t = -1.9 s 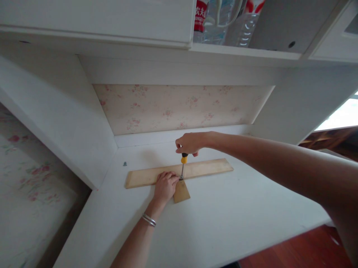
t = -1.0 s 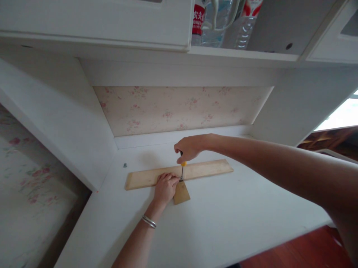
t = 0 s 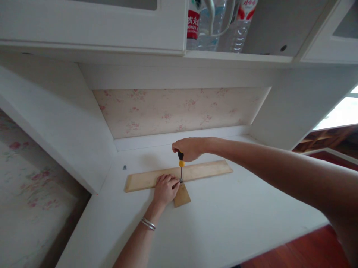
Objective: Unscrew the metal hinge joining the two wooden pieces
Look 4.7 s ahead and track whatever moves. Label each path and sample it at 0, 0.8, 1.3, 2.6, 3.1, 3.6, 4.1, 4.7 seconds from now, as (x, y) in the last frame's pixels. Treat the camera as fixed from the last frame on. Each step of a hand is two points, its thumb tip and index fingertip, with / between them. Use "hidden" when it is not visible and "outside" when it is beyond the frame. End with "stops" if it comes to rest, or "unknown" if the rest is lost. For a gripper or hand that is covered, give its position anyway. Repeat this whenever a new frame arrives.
yellow and black screwdriver: (181, 163) (181, 162) (183, 162) (182, 163) (183, 161) (187, 161) (222, 167) (227, 186)
right hand: (181, 160)/(175, 153) (177, 159)/(178, 151) (180, 158)/(179, 154) (177, 160)/(176, 152) (179, 155)/(174, 147) (194, 154)/(184, 155) (232, 173)/(230, 167) (237, 195)/(235, 189)

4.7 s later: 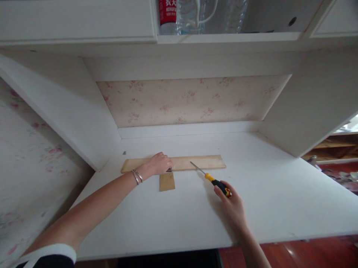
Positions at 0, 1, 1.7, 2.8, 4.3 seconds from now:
small metal hinge: (169, 170) (169, 170) (169, 170) hidden (139, 153)
left hand: (169, 166)/(169, 169) (127, 153)/(126, 155) (135, 154)/(135, 156) (165, 173)/(172, 172) (140, 150)/(142, 150)

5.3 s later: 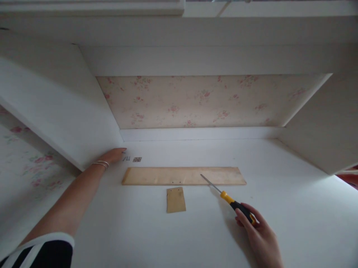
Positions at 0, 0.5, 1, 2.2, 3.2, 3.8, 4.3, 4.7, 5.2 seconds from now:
yellow and black screwdriver: (228, 198) (228, 198) (227, 199) (228, 200) (228, 201) (230, 200) (226, 200) (224, 198) (214, 194)
long wooden plank: (184, 176) (184, 176) (184, 176) (184, 176) (185, 177) (180, 168) (159, 146) stops
left hand: (122, 155)/(125, 150) (121, 157)/(120, 157) (125, 159)/(123, 162) (133, 159)/(132, 158) (173, 195)/(178, 175) (170, 177)/(177, 165) (154, 152)/(161, 143) (153, 150)/(159, 142) (182, 211)/(186, 195)
right hand: (238, 212)/(241, 205) (237, 213)/(241, 205) (238, 215)/(241, 206) (239, 215)/(241, 206) (238, 216)/(240, 207) (241, 216)/(243, 207) (237, 212)/(239, 205) (234, 209)/(237, 204) (218, 206)/(219, 198)

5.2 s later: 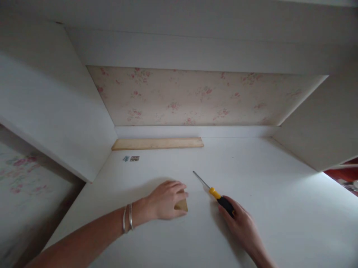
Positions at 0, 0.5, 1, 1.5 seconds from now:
yellow and black screwdriver: (216, 194) (174, 175) (159, 165) (155, 165)
small square wooden piece: (181, 202) (146, 165) (145, 152) (145, 150)
left hand: (186, 214)/(189, 197) (148, 177)/(157, 173) (147, 160)/(153, 156) (147, 158)/(152, 153)
right hand: (221, 207)/(221, 198) (174, 184)/(178, 183) (155, 172)/(160, 169) (155, 172)/(160, 169)

